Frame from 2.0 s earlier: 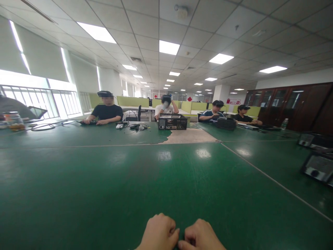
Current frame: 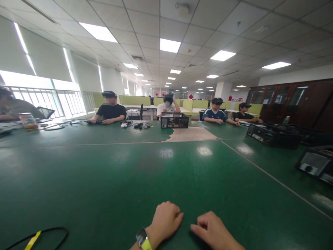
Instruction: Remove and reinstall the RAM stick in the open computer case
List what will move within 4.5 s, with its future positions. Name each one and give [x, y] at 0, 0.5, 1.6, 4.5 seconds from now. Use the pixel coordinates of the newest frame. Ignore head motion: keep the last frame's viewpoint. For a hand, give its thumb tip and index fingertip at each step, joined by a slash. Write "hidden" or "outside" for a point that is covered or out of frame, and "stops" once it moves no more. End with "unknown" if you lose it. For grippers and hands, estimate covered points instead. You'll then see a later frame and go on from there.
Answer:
black open computer case with perforated panel: [316, 163] [316, 163] [221, 183] hidden
left hand: [181, 213]/[175, 223] [181, 213]/[176, 223] [169, 167]/[156, 177] unknown
right hand: [193, 228]/[205, 237] [193, 228]/[205, 237] [221, 184]/[228, 197] [188, 132]/[189, 131]

